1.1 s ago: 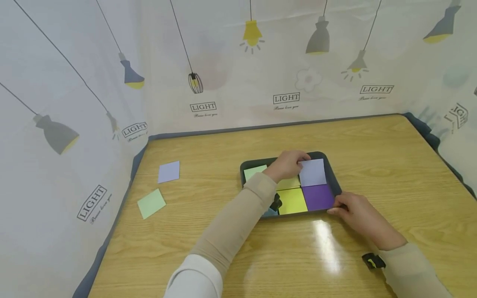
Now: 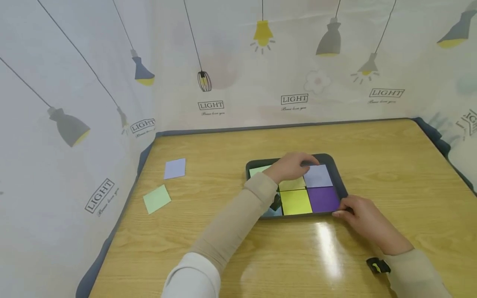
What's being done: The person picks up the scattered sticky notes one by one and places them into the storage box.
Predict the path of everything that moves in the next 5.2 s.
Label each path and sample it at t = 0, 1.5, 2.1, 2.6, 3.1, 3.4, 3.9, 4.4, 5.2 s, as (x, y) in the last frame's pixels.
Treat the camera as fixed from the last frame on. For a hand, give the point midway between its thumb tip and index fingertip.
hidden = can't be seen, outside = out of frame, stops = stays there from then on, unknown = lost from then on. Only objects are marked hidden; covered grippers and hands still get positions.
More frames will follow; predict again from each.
lavender sticky note: (175, 169) (175, 169) (175, 169) (175, 169) (175, 169) (175, 169) (175, 167) (183, 168) (199, 173)
left hand: (311, 165) (246, 160) (227, 164) (209, 168) (196, 169) (189, 166) (186, 169) (190, 169) (201, 168)

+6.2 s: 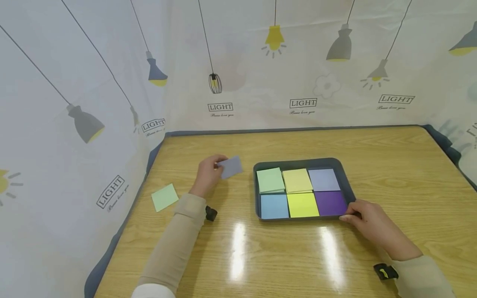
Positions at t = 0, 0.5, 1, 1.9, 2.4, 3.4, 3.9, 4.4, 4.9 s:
lavender sticky note: (230, 167) (232, 162) (255, 158) (299, 171) (317, 175) (326, 178) stops
left hand: (226, 162) (229, 155) (248, 152) (292, 162) (309, 166) (320, 170) (320, 170) (311, 172) (293, 172)

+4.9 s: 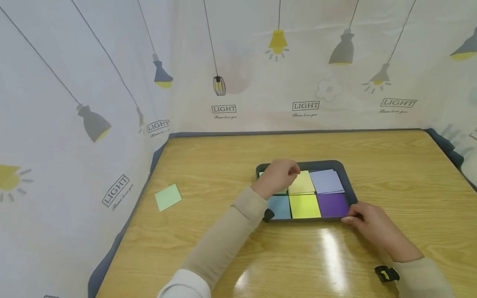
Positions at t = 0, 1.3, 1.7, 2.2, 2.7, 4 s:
left hand: (296, 173) (242, 177) (222, 178) (198, 179) (182, 184) (176, 189)

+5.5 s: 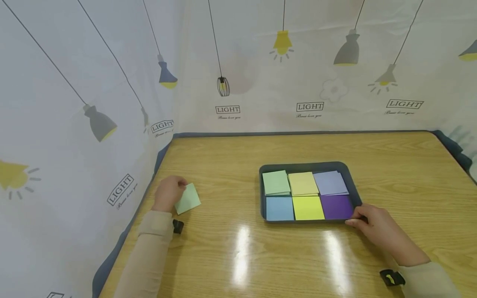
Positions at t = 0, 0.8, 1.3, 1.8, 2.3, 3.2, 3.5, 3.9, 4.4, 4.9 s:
light green sticky note: (187, 199) (208, 196) (230, 188) (252, 182) (267, 181) (279, 184) stops
left hand: (189, 184) (211, 179) (233, 173) (251, 167) (266, 166) (279, 170) stops

